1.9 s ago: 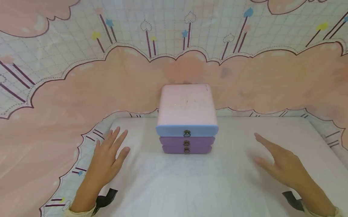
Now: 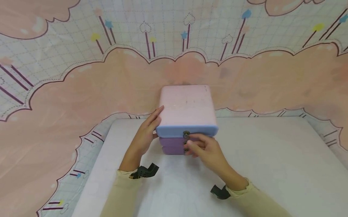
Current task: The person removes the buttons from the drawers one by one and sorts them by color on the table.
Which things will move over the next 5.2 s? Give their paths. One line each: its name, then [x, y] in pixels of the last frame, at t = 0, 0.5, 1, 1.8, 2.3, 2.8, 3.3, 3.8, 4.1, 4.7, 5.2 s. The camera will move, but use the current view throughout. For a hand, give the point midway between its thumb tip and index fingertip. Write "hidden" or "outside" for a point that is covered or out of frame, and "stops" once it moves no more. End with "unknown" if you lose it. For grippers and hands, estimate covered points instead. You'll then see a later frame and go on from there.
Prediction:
blue drawer: [186, 131] [187, 131] [187, 132] [187, 133] [187, 134] [187, 137] [187, 139] [188, 140] [188, 142] stops
right hand: [184, 140] [184, 140] [184, 141] [184, 144] [185, 147] [185, 150] [185, 156] [185, 159] [186, 163] [185, 168] [186, 169]

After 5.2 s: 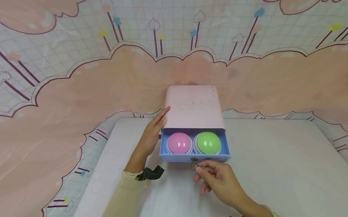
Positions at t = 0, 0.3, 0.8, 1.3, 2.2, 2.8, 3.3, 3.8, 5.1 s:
green dome button: [208, 143] [208, 143] [208, 143] [208, 143] [208, 143] [207, 145] [207, 144] [207, 143] [219, 136]
right hand: [192, 170] [195, 170] [208, 173] [218, 148] [208, 145] [204, 147] [202, 146] [202, 146] [213, 139]

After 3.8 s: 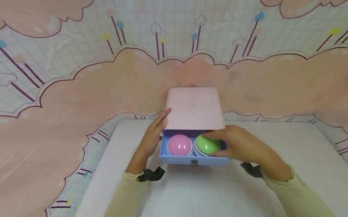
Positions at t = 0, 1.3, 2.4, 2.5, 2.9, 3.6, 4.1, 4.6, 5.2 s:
green dome button: [208, 145] [220, 138] [244, 129] [246, 129] [244, 130] [241, 134] [239, 137] [238, 142] [238, 148]
right hand: [203, 147] [214, 141] [242, 130] [242, 129] [241, 129] [238, 133] [235, 136] [233, 140] [232, 147]

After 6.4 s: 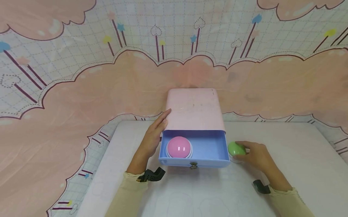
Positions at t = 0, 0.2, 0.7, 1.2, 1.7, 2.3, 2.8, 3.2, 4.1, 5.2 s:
right hand: [231, 150] [231, 149] [232, 143] [226, 134] [198, 140] [176, 144] [168, 145] [170, 147] [172, 147] [175, 145]

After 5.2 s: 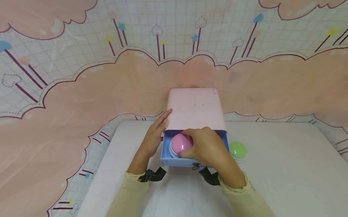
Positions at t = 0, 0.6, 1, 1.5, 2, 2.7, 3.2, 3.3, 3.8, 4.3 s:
pink dome button: [182, 145] [186, 146] [190, 144] [201, 143] [217, 141] [235, 141] [245, 142] [246, 143] [250, 147] [247, 154]
right hand: [176, 145] [180, 145] [184, 143] [195, 141] [211, 138] [228, 138] [240, 139] [241, 140] [245, 144] [242, 153]

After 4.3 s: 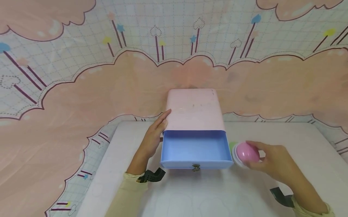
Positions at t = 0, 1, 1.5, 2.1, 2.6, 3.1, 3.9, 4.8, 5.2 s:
pink dome button: [246, 154] [247, 170] [245, 172] stops
right hand: [241, 153] [241, 169] [239, 172] [240, 172] [239, 174] [239, 173] [239, 167] [231, 156] [226, 162]

